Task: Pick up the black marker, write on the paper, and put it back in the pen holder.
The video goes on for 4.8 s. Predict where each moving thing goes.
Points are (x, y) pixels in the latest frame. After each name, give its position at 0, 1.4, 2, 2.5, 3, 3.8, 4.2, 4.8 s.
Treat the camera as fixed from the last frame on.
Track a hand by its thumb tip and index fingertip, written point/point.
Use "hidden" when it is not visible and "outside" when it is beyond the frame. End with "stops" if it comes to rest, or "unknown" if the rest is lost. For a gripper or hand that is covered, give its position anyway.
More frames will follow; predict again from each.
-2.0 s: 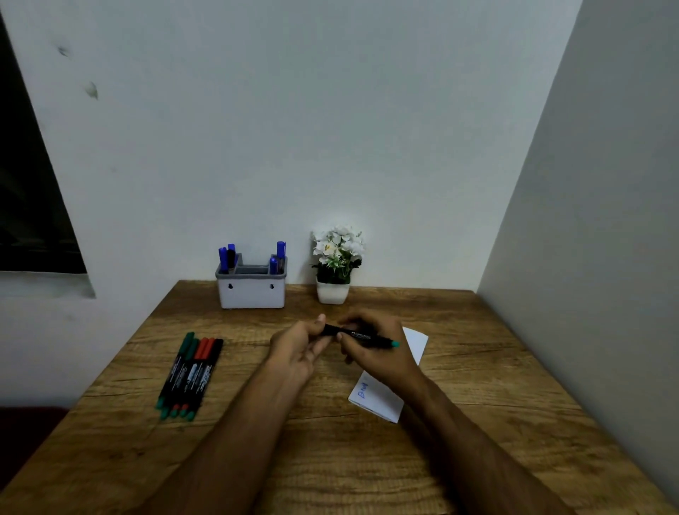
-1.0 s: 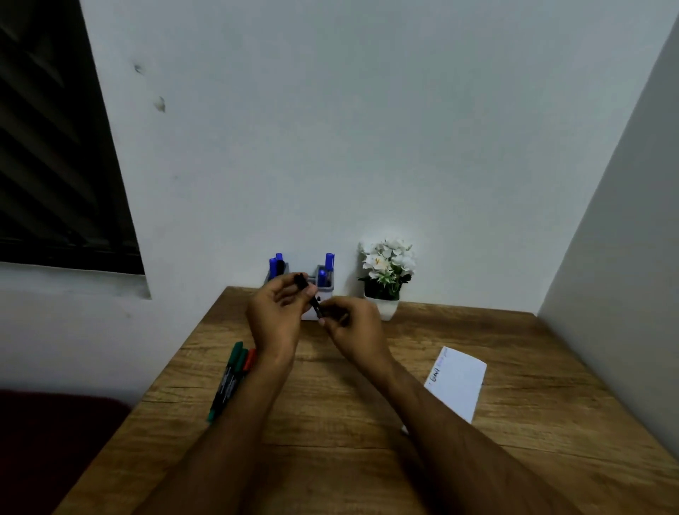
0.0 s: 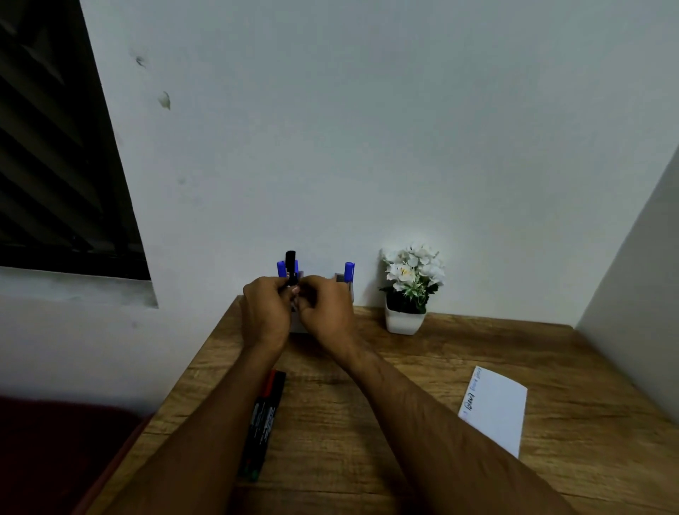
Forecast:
black marker: (266, 426) (267, 426) (330, 414) (389, 403) (416, 372) (497, 416) (517, 408) (529, 451)
black marker cap: (278, 385) hidden hidden hidden (384, 344) (417, 383) (409, 385) (409, 385)
left hand: (295, 283)/(290, 279) (299, 361)/(285, 348) (311, 363)/(313, 358) (365, 330)/(365, 321) (370, 328)/(377, 326) (433, 387)/(427, 372) (438, 442)/(449, 402) (444, 462)/(458, 418)
right hand: (302, 293)/(296, 286) (317, 333)/(315, 312) (340, 346)/(338, 325) (367, 356)/(367, 369) (408, 356)/(408, 382) (471, 382)/(467, 370) (479, 395)/(469, 381) (480, 452)/(470, 443)

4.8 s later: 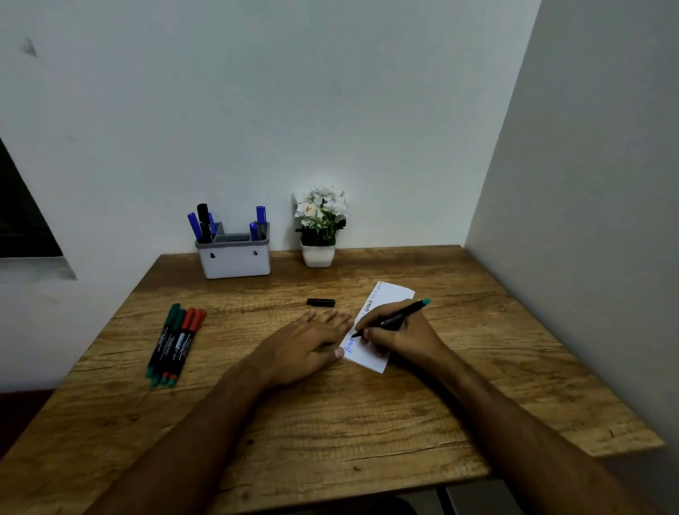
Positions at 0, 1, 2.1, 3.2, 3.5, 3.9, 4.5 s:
black marker: (393, 319) (387, 327) (390, 324) (373, 299) (371, 285) (378, 287) (371, 295)
black marker cap: (320, 303) (320, 303) (320, 303) (320, 303) (329, 304) (320, 284) (330, 292)
left hand: (342, 347)/(355, 315) (341, 347)/(355, 317) (341, 347)/(355, 316) (333, 331)/(341, 299) (323, 305)/(339, 291) (322, 286)/(324, 272) (324, 291)/(326, 286)
right hand: (368, 333)/(359, 328) (359, 346)/(358, 345) (363, 340)/(361, 339) (346, 312)/(339, 311) (344, 297)/(337, 295) (350, 292)/(347, 287) (346, 290)/(340, 283)

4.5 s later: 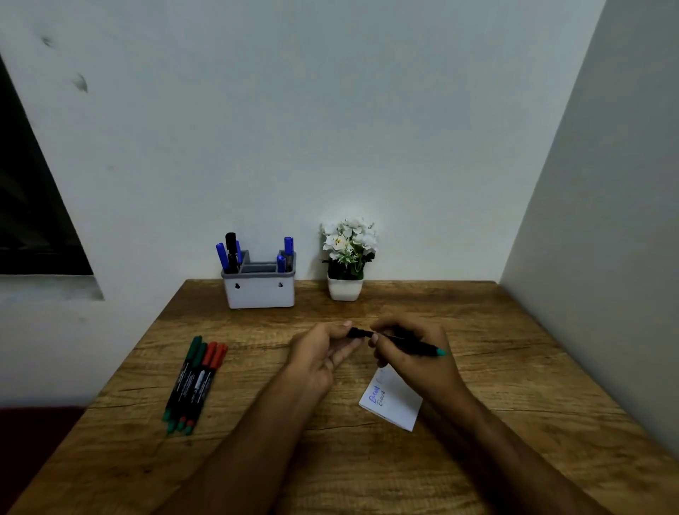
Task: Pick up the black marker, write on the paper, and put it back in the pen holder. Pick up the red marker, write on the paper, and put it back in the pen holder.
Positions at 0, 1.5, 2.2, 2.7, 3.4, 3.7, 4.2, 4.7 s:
black marker: (405, 344) (248, 246) (245, 257) (242, 264) stops
black marker cap: (358, 333) (247, 231) hidden hidden hidden hidden hidden hidden
red marker: (206, 388) (206, 388) (206, 388) (235, 375) (276, 358) (293, 350) (346, 331) (403, 347)
red marker cap: (220, 356) (220, 356) hidden hidden hidden hidden (331, 311) (353, 318)
left hand: (352, 334)/(354, 328) (246, 240)/(247, 235) (235, 257)/(238, 253) (232, 323)/(232, 317) (251, 334)/(259, 328) (281, 301)/(283, 291) (324, 301)/(329, 294) (368, 323)/(354, 314)
right hand: (377, 336)/(371, 329) (257, 250)/(252, 254) (258, 265)/(255, 259) (274, 304)/(269, 291) (291, 323)/(287, 309) (288, 314)/(287, 323) (338, 317)/(338, 339) (392, 331)/(389, 346)

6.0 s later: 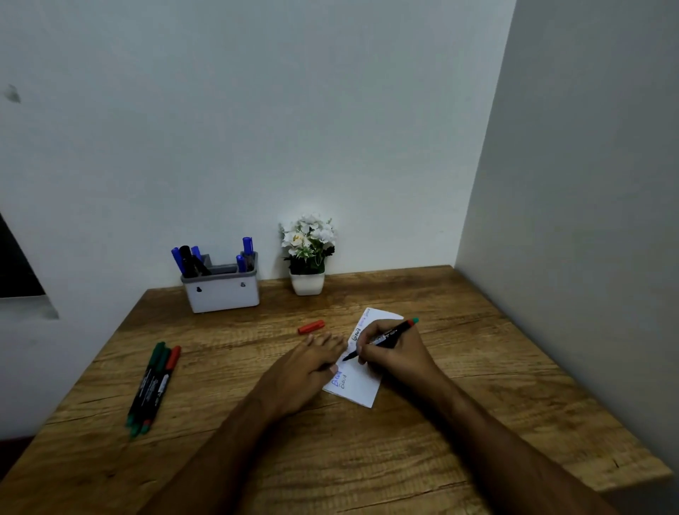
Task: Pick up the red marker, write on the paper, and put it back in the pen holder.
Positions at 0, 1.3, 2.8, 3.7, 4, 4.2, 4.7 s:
red marker: (383, 339) (377, 344) (380, 337) (382, 310) (383, 308) (380, 315) (366, 328)
left hand: (336, 359)/(349, 332) (333, 361)/(347, 332) (334, 363)/(348, 337) (319, 327)/(325, 332) (312, 321)/(320, 324) (309, 304)/(305, 299) (316, 327)/(317, 321)
right hand: (364, 351)/(360, 350) (358, 361)/(351, 364) (361, 351)/(354, 353) (358, 321)/(354, 321) (358, 317)/(354, 318) (355, 316)/(349, 313) (340, 323)/(331, 320)

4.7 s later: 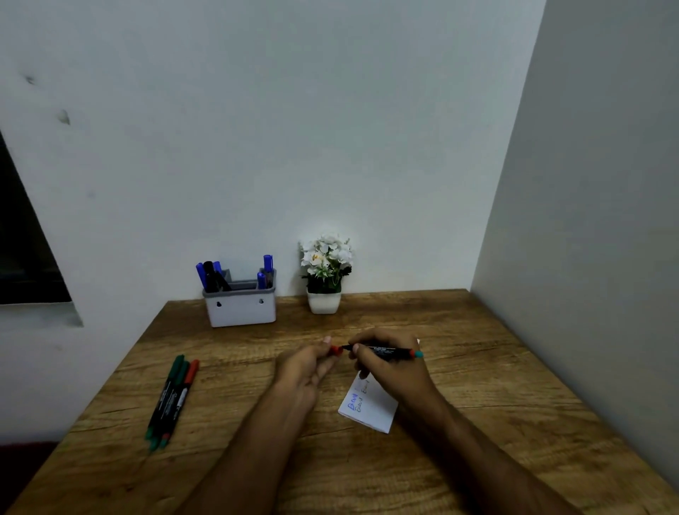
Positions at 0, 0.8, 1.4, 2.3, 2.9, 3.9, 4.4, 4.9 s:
red marker: (384, 351) (370, 346) (296, 313) (238, 275) (230, 276) stops
red marker cap: (336, 350) (302, 337) (274, 327) (236, 254) (229, 272) stops
red marker: (180, 402) (180, 402) (180, 402) hidden hidden hidden (245, 381) (318, 352)
red marker cap: (192, 372) (192, 372) (192, 372) hidden hidden hidden hidden (303, 333)
left hand: (334, 348)/(334, 342) (338, 344)/(334, 339) (268, 327)/(264, 329) (228, 270)/(220, 263) (218, 319)/(212, 312) (206, 351)/(215, 349) (255, 332)/(254, 324) (297, 322)/(307, 321)
right hand: (359, 345)/(350, 342) (334, 337)/(348, 349) (304, 304)/(304, 300) (229, 274)/(234, 271) (245, 270)/(241, 243) (271, 342)/(262, 320) (271, 340)/(271, 341) (309, 341)/(311, 367)

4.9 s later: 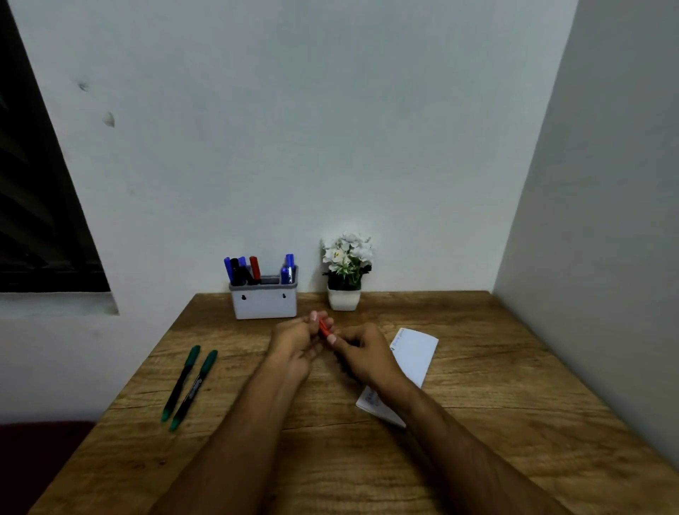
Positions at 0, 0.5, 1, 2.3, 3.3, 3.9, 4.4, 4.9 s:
red marker: (337, 345) (392, 356) (409, 352) (418, 346) (418, 346) (418, 347) (418, 346) (451, 332)
red marker cap: (324, 327) (337, 322) (352, 348) (342, 349) stops
left hand: (318, 317)/(327, 315) (339, 323)/(337, 314) (347, 347)/(357, 327) (369, 388)/(381, 356) (368, 389)/(380, 358) (368, 388)/(378, 356) (367, 388)/(379, 356) (369, 379)/(374, 356)
right hand: (329, 335)/(330, 360) (382, 341)/(377, 356) (406, 340)/(393, 330) (395, 365)/(390, 363) (393, 365)/(391, 365) (397, 362)/(394, 364) (395, 360)/(391, 361) (424, 339)/(419, 341)

